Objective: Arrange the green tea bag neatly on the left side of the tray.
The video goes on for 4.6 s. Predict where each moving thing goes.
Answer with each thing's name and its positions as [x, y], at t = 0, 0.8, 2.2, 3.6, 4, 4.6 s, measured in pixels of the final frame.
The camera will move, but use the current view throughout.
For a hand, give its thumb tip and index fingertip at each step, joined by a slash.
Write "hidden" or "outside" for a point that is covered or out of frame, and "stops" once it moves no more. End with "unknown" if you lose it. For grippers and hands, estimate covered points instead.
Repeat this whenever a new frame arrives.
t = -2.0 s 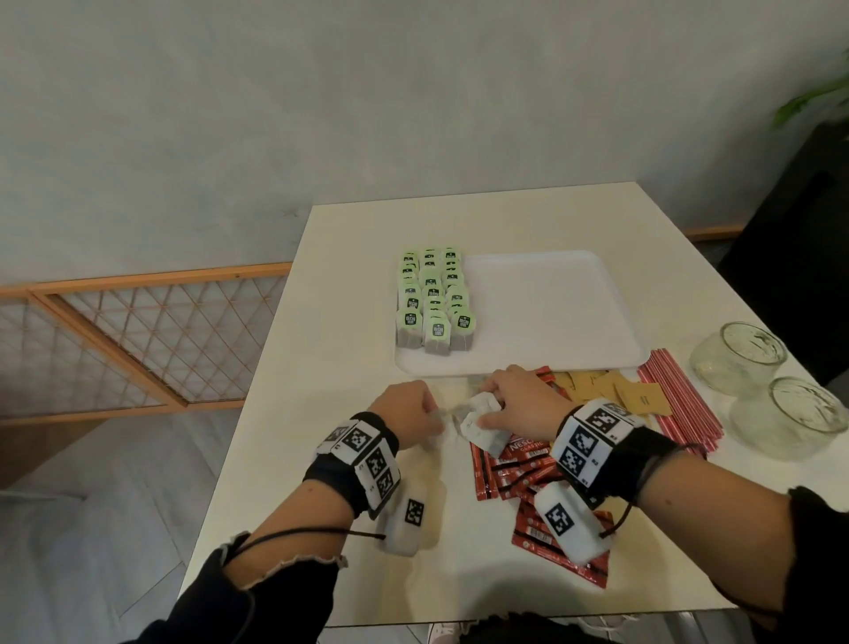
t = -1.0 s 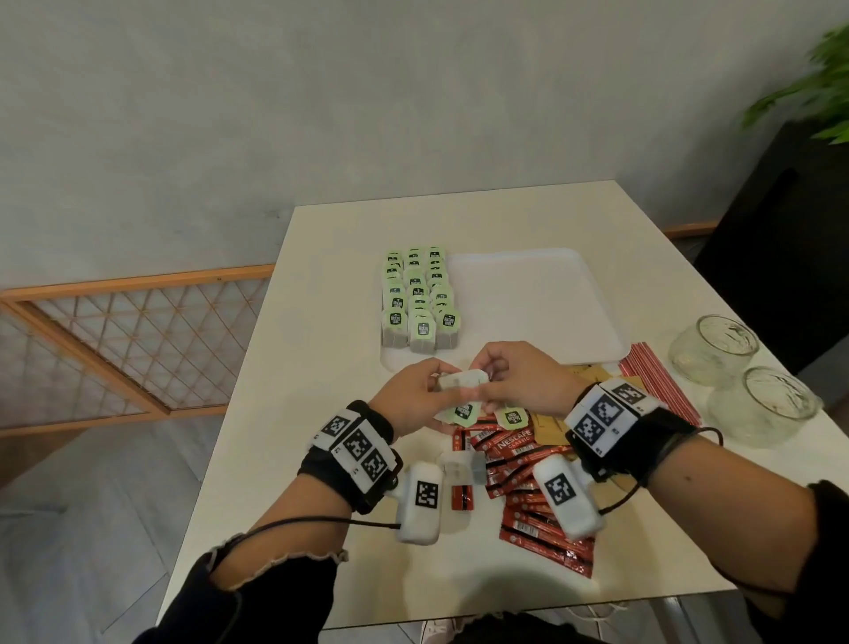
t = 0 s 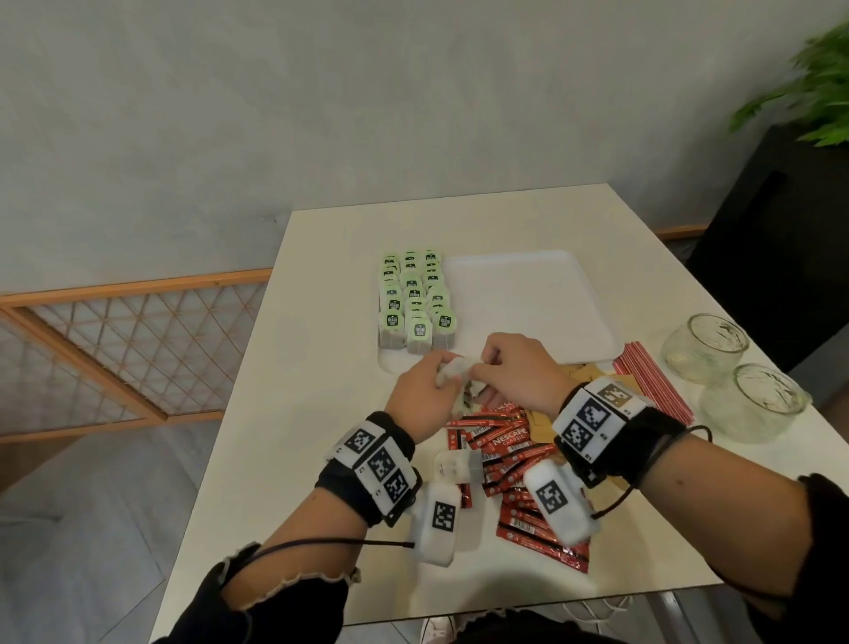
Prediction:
bunch of green-tagged tea bags: [458, 374] [421, 407] [416, 401] [390, 347] [380, 341] [392, 322]
green-tagged tea bag: hidden [465, 385] [460, 385] [446, 350] [445, 342] [439, 335]
left hand: [460, 373]/[464, 362] [406, 408]/[416, 397] [421, 408]/[414, 390] [397, 347]/[395, 334] [390, 343]/[388, 331] [410, 328]/[406, 312]
right hand: [472, 369]/[485, 370] [460, 473]/[467, 460] [467, 397]/[492, 394] [465, 348]/[460, 341] [445, 338]/[455, 343] [424, 301]/[427, 301]

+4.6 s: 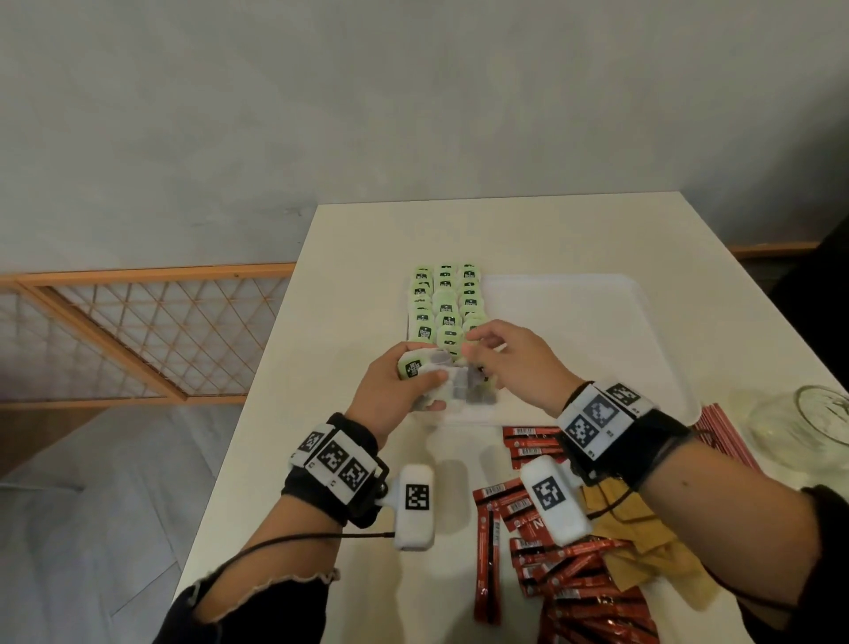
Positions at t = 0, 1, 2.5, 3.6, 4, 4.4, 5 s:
bunch of green-tagged tea bags: [423, 365] [423, 371] [371, 358] [410, 374] [408, 369] [404, 368] [413, 375]
green-tagged tea bag: hidden hidden [450, 375] [446, 386] [462, 384] [460, 402] [457, 473]
left hand: [444, 374]/[441, 353] [438, 361]/[443, 366] [387, 359]/[386, 348] [433, 376]/[435, 367] [440, 381]/[438, 368] [432, 382]/[428, 369] [430, 376]/[429, 363]
right hand: [463, 343]/[465, 339] [458, 381]/[440, 370] [480, 353]/[463, 354] [466, 366]/[459, 368] [477, 355]/[455, 364] [460, 356]/[438, 366] [428, 420]/[427, 361]

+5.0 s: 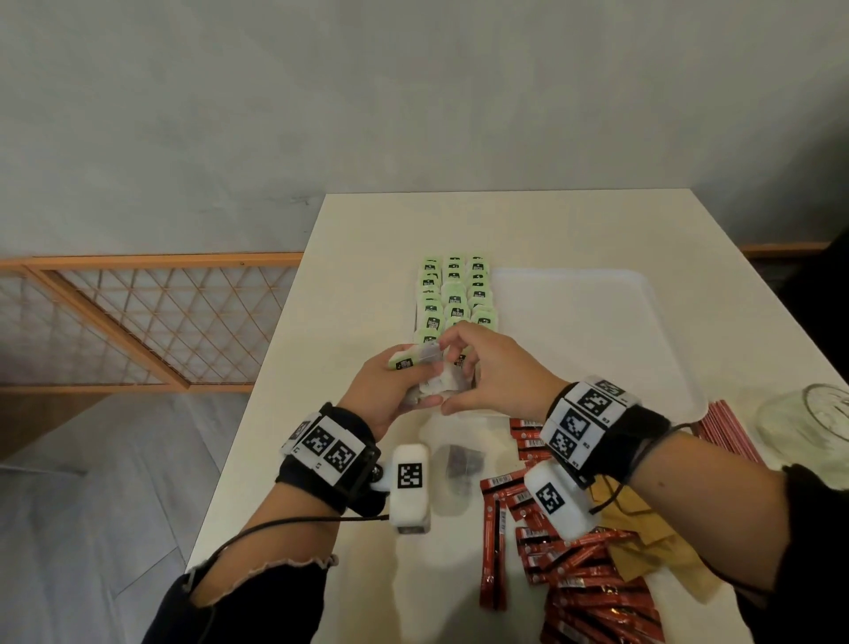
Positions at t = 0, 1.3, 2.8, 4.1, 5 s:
bunch of green-tagged tea bags: [423, 364] [440, 337] [428, 374] hidden hidden
green-tagged tea bag: [464, 462] [464, 462] [463, 455] [389, 369] [434, 370]
left hand: [439, 365]/[439, 353] [426, 345]/[426, 349] [448, 438]/[438, 449] [393, 377]/[392, 346] [452, 388]/[444, 355]
right hand: [438, 409]/[437, 350] [443, 337]/[461, 344] [501, 441]/[466, 421] [401, 354]/[406, 345] [524, 369]/[500, 360]

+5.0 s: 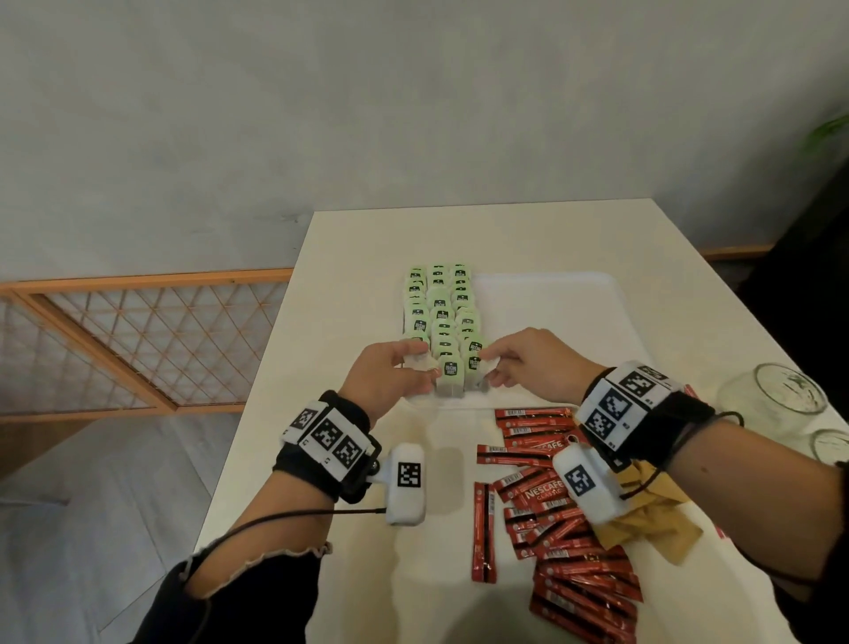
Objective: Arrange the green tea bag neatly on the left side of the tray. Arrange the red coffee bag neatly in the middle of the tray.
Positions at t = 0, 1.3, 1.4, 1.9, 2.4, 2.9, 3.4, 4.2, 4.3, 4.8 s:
green-tagged tea bag: [422, 365] [434, 383] stops
bunch of red coffee sachets: hidden [537, 491] [537, 491] [541, 486] [550, 479] [547, 455] [538, 389] [519, 259] [514, 256] [490, 230]
left hand: [439, 380]/[430, 352] [435, 371]/[427, 382] [434, 365]/[423, 360] [544, 519]/[521, 440] [554, 502]/[541, 438] [546, 464]/[532, 432] [539, 404]/[512, 413] [541, 269]/[531, 297] [529, 262]/[523, 290] [510, 234]/[506, 262]
right hand: [505, 361]/[482, 355] [493, 369]/[496, 360] [499, 379]/[500, 368] [565, 525]/[542, 462] [562, 503]/[558, 476] [557, 464]/[560, 465] [548, 394]/[549, 393] [537, 284]/[533, 293] [533, 280]/[531, 288] [529, 256]/[516, 277]

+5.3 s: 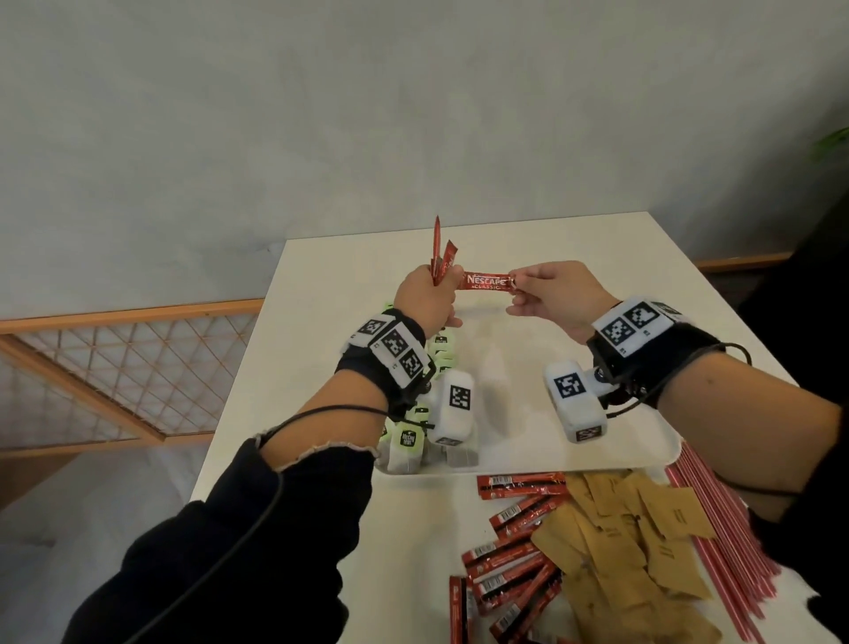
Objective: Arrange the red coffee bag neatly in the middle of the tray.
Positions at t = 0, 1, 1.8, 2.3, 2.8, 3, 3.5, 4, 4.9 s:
bunch of red coffee sachets: [440, 258] [440, 301] [431, 259] [432, 300] [430, 305] [432, 298] [450, 281] [446, 273] [429, 291]
red Nescafe sachet: [487, 281] [481, 315] stops
red Nescafe sachet: hidden hidden [479, 287] [485, 339] [481, 329] stops
red Nescafe sachet: hidden hidden hidden hidden hidden hidden hidden [479, 302] [483, 335]
left hand: [457, 262]/[453, 284] [452, 291]/[452, 308] [456, 277]/[451, 289] [420, 263]/[433, 283] [433, 304]/[415, 307] [444, 309]/[417, 310] [460, 290]/[443, 307] [472, 272]/[457, 280] [434, 286]/[440, 300]
right hand: [517, 281]/[509, 281] [500, 285]/[504, 308] [495, 284]/[492, 286] [511, 332]/[511, 330] [504, 322]/[513, 329] [505, 319]/[510, 321] [479, 283]/[480, 303] [469, 298]/[470, 304] [492, 336]/[515, 336]

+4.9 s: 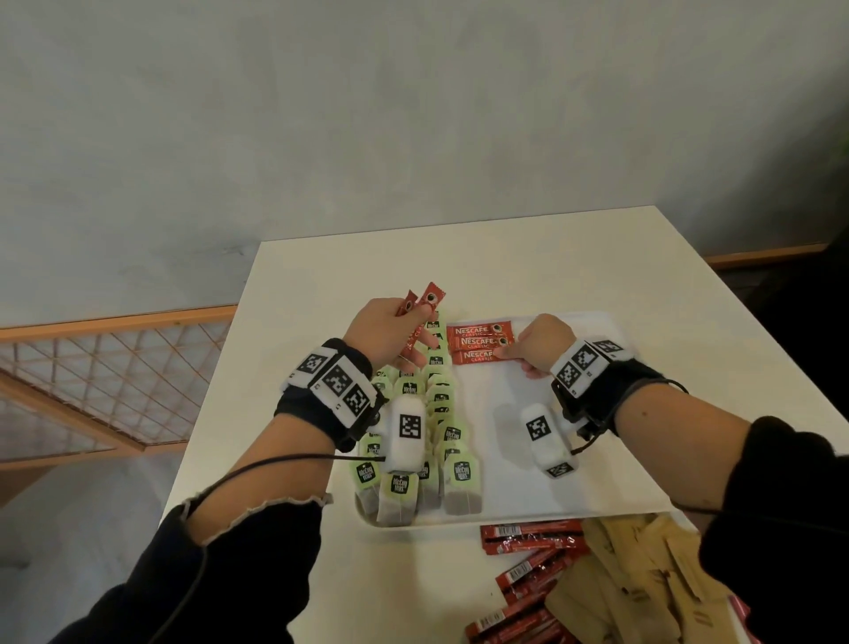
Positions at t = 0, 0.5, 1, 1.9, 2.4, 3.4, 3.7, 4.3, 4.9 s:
red Nescafe sachet: hidden [466, 313] [490, 353] [488, 365] stops
red Nescafe sachet: hidden hidden hidden [482, 347] [479, 343] [495, 378] [498, 391] stops
small bunch of red coffee sachets: [516, 627] [516, 627] [516, 627] [516, 627] [516, 627] [516, 627] [516, 627] [522, 595] [511, 566]
left hand: [426, 304]/[434, 318] [470, 318]/[464, 333] [431, 275]/[439, 318] [474, 348]/[477, 358] [466, 343]/[464, 343] [426, 330]/[432, 337] [468, 436]/[461, 436] outside/[507, 596] [519, 623]/[499, 617]
right hand: [493, 353]/[518, 354] [478, 306]/[477, 316] [517, 344]/[521, 348] [499, 304]/[494, 337] [498, 340]/[497, 336] [526, 373]/[545, 365] [529, 476]/[530, 458] outside/[527, 605] [538, 615]/[522, 593]

